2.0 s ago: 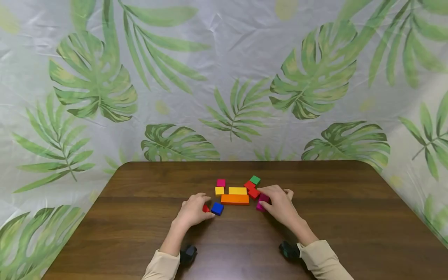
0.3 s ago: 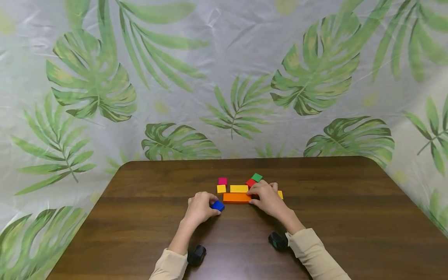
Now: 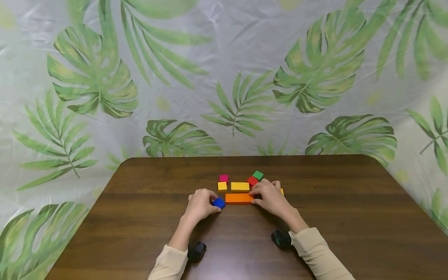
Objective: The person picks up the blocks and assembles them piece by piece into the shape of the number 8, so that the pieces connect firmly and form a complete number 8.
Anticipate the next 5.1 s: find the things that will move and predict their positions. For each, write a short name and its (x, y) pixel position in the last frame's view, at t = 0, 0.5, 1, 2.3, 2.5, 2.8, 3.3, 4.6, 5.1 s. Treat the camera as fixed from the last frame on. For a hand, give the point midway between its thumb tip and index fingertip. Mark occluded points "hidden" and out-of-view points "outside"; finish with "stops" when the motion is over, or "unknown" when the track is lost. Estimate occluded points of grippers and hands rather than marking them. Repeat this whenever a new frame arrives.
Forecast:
long orange block: (239, 198) (242, 208) (245, 217) (242, 234) (243, 234) (244, 237) (243, 239) hidden (242, 242)
blue square block: (219, 203) (220, 204) (221, 207) (226, 221) (226, 222) (226, 223) (225, 225) (225, 229) (224, 229)
left hand: (223, 204) (224, 204) (225, 207) (229, 220) (228, 222) (227, 224) (228, 225) (226, 229) (226, 229)
right hand: (252, 198) (256, 207) (259, 217) (258, 233) (257, 234) (257, 237) (257, 240) unknown

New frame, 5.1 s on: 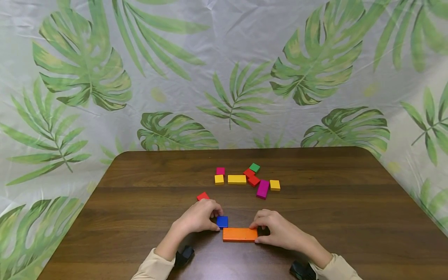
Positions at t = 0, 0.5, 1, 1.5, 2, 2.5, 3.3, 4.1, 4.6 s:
red square block: (203, 197) (203, 197) (203, 197) (203, 198) (203, 198) (204, 198) (217, 204) (222, 208) (223, 208)
left hand: (224, 222) (224, 222) (224, 222) (213, 209) (203, 196) (206, 197) (219, 202) (223, 206) (224, 207)

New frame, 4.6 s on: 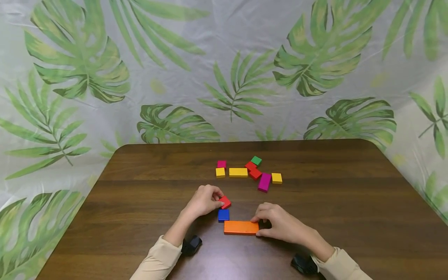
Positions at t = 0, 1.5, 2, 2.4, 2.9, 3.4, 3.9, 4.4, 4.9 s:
yellow square block: (277, 178) (277, 178) (277, 178) (277, 178) (277, 178) (277, 178) (278, 178) (279, 183) (278, 193)
left hand: (226, 201) (222, 205) (228, 220) stops
right hand: (255, 228) (256, 228) (255, 228) (256, 229) (263, 218) (286, 186) (283, 177) (283, 183) (282, 193)

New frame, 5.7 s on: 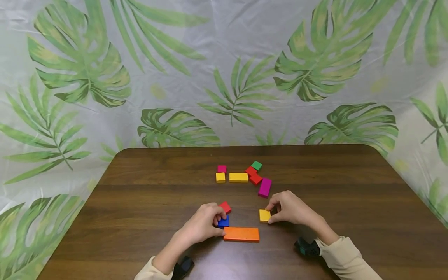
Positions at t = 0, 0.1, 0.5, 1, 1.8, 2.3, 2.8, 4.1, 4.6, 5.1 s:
yellow square block: (265, 215) (263, 217) (258, 221) stops
red square block: (255, 179) (255, 179) (255, 179) (255, 179) (255, 179) (255, 179) (255, 179) (256, 179) (255, 182) (254, 188)
right hand: (270, 216) (267, 217) (263, 221) (262, 224) (262, 222) (261, 223) (262, 222) (259, 179) (256, 181) (255, 187)

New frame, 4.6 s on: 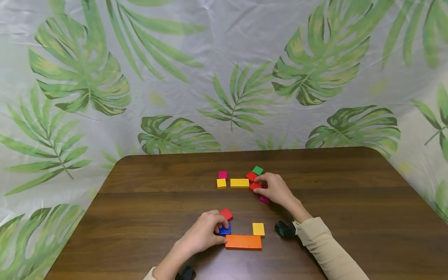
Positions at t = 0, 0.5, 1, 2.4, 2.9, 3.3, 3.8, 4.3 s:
red square block: (255, 187) (255, 193) (256, 203) (255, 214) stops
right hand: (257, 186) (257, 192) (257, 204) (259, 212) stops

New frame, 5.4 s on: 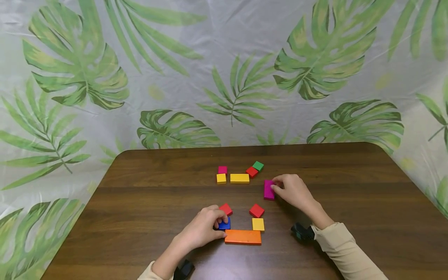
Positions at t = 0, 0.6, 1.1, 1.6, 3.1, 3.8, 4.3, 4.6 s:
magenta rectangular block: (269, 190) (267, 188) (263, 188) (258, 190) (243, 198) (241, 202) stops
right hand: (274, 184) (268, 185) (265, 187) (263, 191) (249, 194) (246, 198) stops

